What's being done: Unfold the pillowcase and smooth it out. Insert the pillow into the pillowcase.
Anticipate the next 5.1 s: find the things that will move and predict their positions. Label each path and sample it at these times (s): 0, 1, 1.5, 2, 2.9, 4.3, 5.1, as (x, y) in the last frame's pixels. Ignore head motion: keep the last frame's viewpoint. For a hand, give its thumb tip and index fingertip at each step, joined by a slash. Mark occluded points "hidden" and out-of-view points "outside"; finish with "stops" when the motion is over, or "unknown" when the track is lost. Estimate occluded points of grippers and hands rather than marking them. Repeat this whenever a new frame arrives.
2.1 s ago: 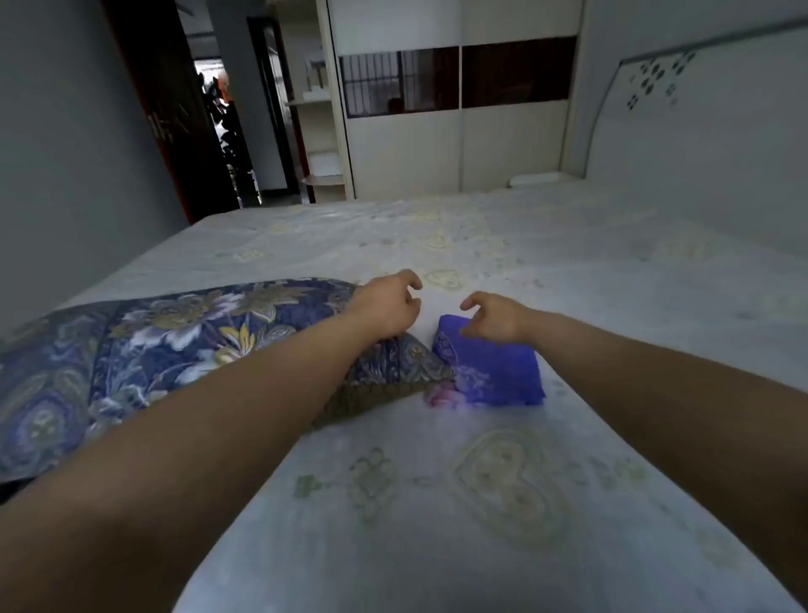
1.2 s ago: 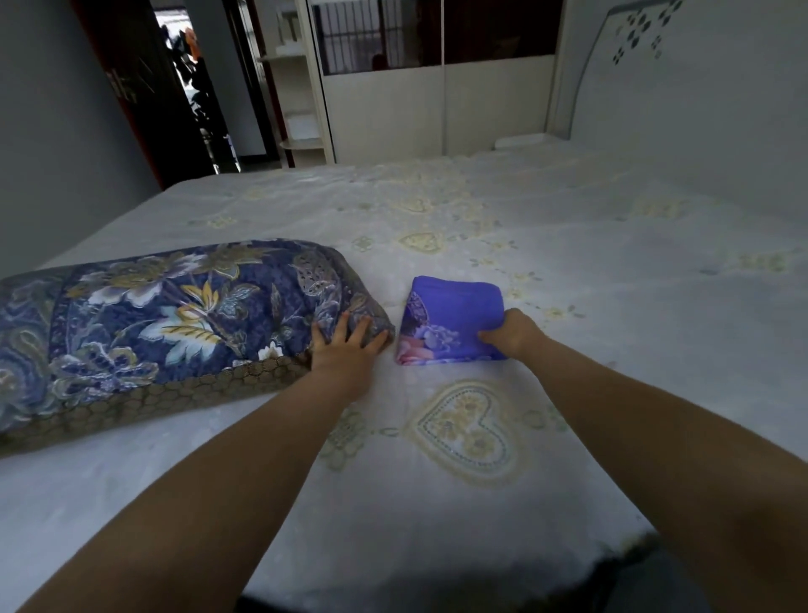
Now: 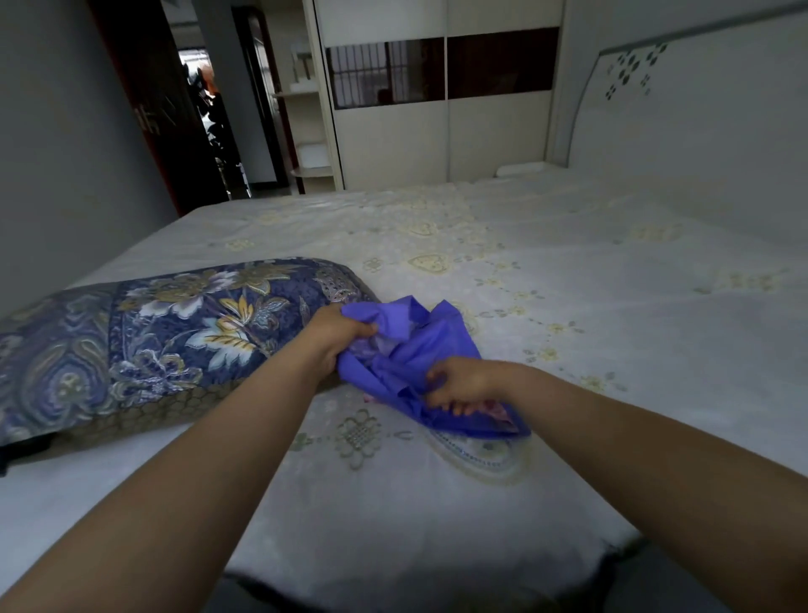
purple floral pillowcase: (417, 360) (369, 384) (353, 373) (352, 373) (362, 394) (306, 425) (305, 392)
dark blue patterned pillow: (183, 344) (183, 344) (183, 344) (183, 344) (183, 344) (183, 344) outside
left hand: (379, 330)/(377, 321) (226, 313)/(206, 322) (447, 403)/(421, 408) (411, 355)/(417, 368) (346, 312)/(364, 321) (167, 406)/(142, 314) outside
right hand: (420, 398)/(429, 391) (515, 330)/(557, 332) (471, 387)/(491, 404) (444, 339)/(446, 314) (422, 393)/(405, 396) (223, 305)/(227, 303) (217, 325)/(240, 257)

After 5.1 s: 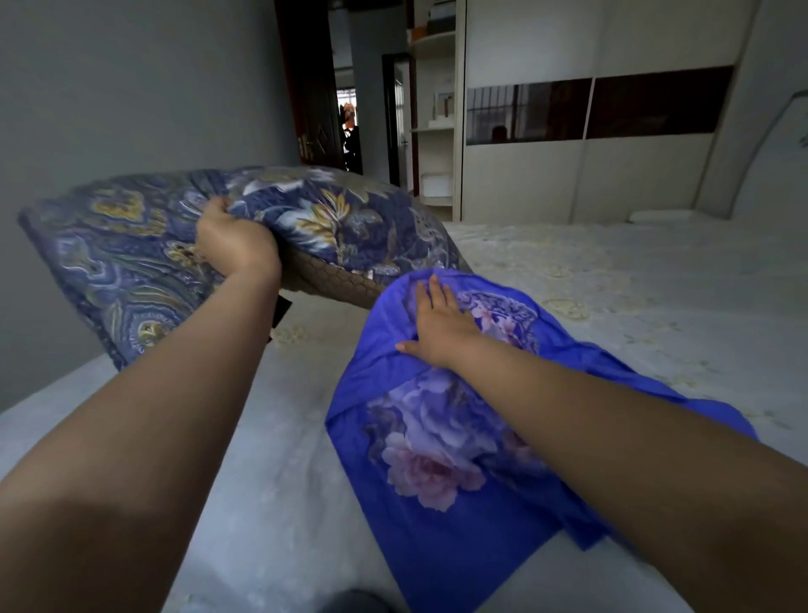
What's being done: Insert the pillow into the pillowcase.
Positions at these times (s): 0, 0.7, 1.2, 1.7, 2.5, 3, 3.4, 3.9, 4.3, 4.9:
purple floral pillowcase: (473, 430) (475, 423) (475, 423) (475, 423) (475, 423) (475, 423) (475, 423) (491, 475) (482, 485) (474, 503)
dark blue patterned pillow: (246, 240) (382, 255) outside outside outside outside outside outside outside (803, 521)
left hand: (227, 234)/(237, 217) (374, 251)/(399, 231) (706, 379)/(698, 345) (659, 438)/(651, 406) (643, 448)/(642, 334) (638, 430)/(619, 406) (618, 434)/(611, 417) (492, 398)/(445, 380) (498, 436)/(479, 439) (452, 381)/(467, 388)
right hand: (397, 346)/(423, 284) (415, 303)/(450, 185) (754, 336)/(741, 304) (649, 543)/(644, 383) (667, 452)/(666, 435) (639, 458)/(650, 352) (644, 475)/(636, 404) (693, 378)/(700, 366) (671, 374)/(667, 339) (634, 421)/(630, 401)

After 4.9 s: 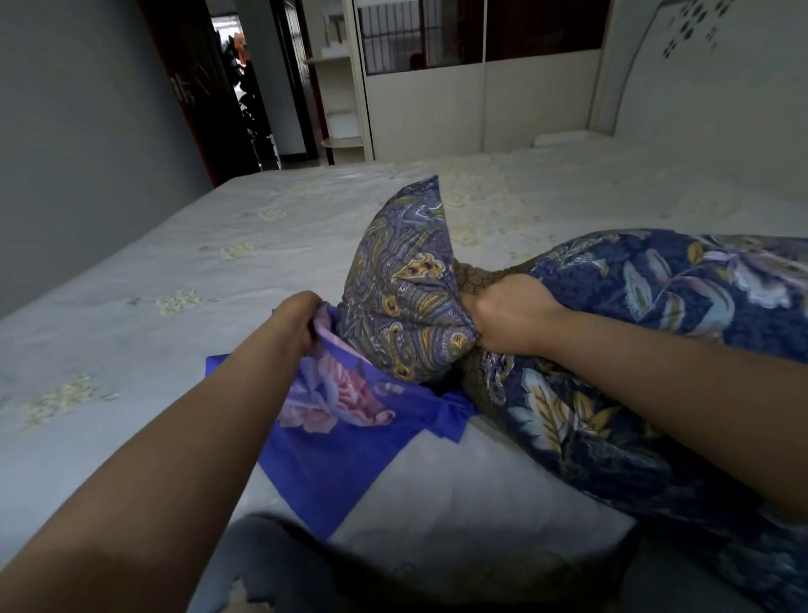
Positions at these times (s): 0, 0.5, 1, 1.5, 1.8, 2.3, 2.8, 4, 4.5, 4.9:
purple floral pillowcase: (341, 417) (322, 408) (302, 409) (319, 381) (319, 375) (309, 380) (306, 280) (362, 266) (373, 241) (356, 198)
dark blue patterned pillow: (593, 373) (584, 367) (563, 355) (588, 368) (587, 363) (583, 366) (591, 366) (584, 356) (539, 375) (520, 360)
left hand: (321, 314)/(332, 317) (309, 278)/(323, 282) (342, 245)/(350, 252) (416, 242)/(425, 246) (376, 215)/(373, 220) (319, 236)/(322, 220) (449, 252)/(449, 265) (376, 288)/(377, 294) (376, 315)/(362, 309) (318, 263)/(320, 248)
right hand: (468, 318)/(468, 302) (457, 345)/(450, 326) (402, 380)/(369, 284) (388, 367)/(365, 294) (380, 369)/(351, 290) (382, 371)/(340, 293) (399, 346)/(392, 315) (422, 298)/(426, 270) (412, 267)/(404, 237) (420, 227)/(415, 225)

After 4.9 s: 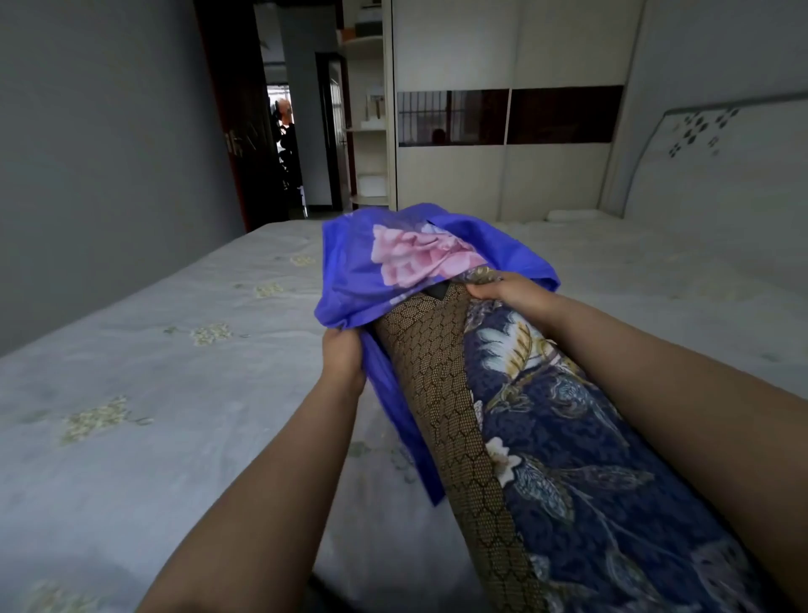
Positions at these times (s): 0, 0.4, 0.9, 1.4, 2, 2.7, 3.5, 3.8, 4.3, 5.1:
purple floral pillowcase: (410, 263) (398, 275) (409, 281) (413, 293) (408, 309) (397, 306) (371, 324) (372, 311) (352, 341) (343, 332)
dark blue patterned pillow: (549, 423) (550, 424) (563, 441) (522, 455) (471, 465) (466, 467) (467, 471) (465, 480) (452, 509) (440, 528)
left hand: (365, 314)/(368, 301) (379, 333)/(378, 329) (367, 326)/(373, 324) (394, 344)/(389, 319) (350, 349)/(354, 343) (324, 351)/(325, 340) (366, 383)/(362, 375) (320, 367)/(320, 358) (339, 401)/(321, 404) (446, 334)/(447, 334)
right hand: (463, 292)/(457, 289) (479, 285)/(480, 272) (502, 292)/(506, 278) (475, 292)/(489, 278) (406, 343)/(438, 334) (347, 439)/(326, 375) (353, 406)/(352, 361) (333, 460)/(336, 415) (415, 348)/(431, 330) (382, 417)/(370, 383)

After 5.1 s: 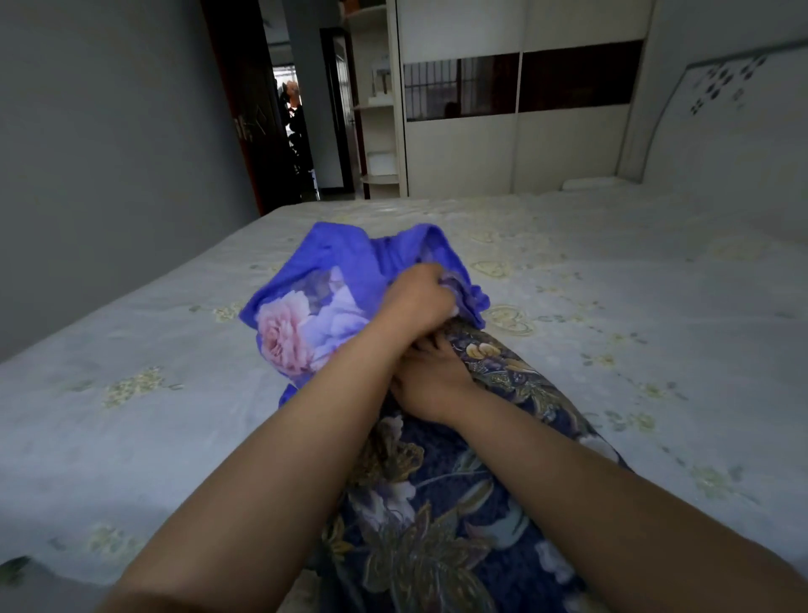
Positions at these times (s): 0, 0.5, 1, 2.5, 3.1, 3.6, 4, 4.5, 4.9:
purple floral pillowcase: (347, 293) (342, 291) (361, 303) (355, 310) (403, 313) (428, 239) (421, 280) (411, 289) (394, 280)
dark blue patterned pillow: (442, 468) (442, 449) (430, 450) (471, 471) (494, 492) (484, 411) (483, 417) (473, 424) (471, 400)
left hand: (443, 292)/(445, 293) (395, 288)/(410, 276) (331, 220)/(331, 250) (457, 388)/(405, 299) (455, 383)/(466, 351) (350, 324)/(341, 305) (376, 353)/(369, 353) (327, 373)/(334, 365) (354, 348)/(363, 354)
right hand: (387, 371)/(376, 342) (456, 307)/(450, 292) (460, 302)/(456, 287) (486, 316)/(474, 294) (502, 418)/(534, 332) (556, 292)/(552, 276) (392, 329)/(407, 299) (417, 354)/(422, 330) (429, 306)/(437, 292)

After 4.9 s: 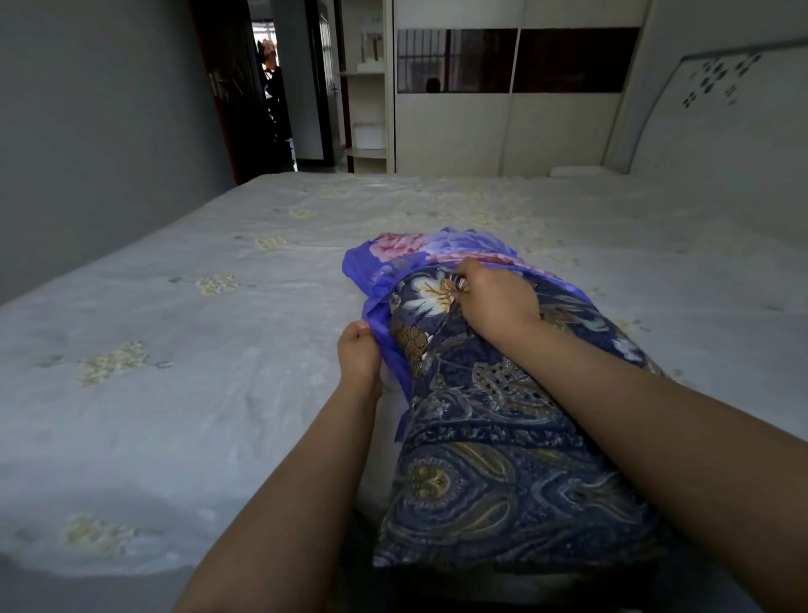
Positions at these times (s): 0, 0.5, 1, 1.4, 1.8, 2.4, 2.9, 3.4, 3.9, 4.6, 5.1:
purple floral pillowcase: (417, 257) (399, 287) (412, 282) (421, 281) (447, 299) (431, 310) (442, 299) (466, 262) (491, 281) (559, 300) (523, 298)
dark blue patterned pillow: (499, 386) (506, 391) (528, 400) (533, 404) (576, 415) (578, 431) (561, 419) (521, 395) (539, 411) (591, 476) (562, 448)
left hand: (369, 328)/(382, 334) (445, 379)/(415, 393) (347, 312)/(367, 357) (349, 280)/(364, 305) (355, 278)/(354, 295) (384, 294)/(363, 306) (501, 374)/(451, 310) (452, 299)/(449, 276) (475, 364)/(457, 357) (582, 443)/(578, 434) (462, 393)/(459, 408)
right hand: (457, 286)/(464, 270) (469, 318)/(461, 293) (431, 410)/(430, 392) (427, 385)/(416, 378) (443, 432)/(439, 435) (468, 357)/(476, 307) (556, 299)/(557, 298) (496, 303)/(508, 294) (624, 322)/(622, 313) (693, 418)/(690, 420) (665, 356)/(645, 345)

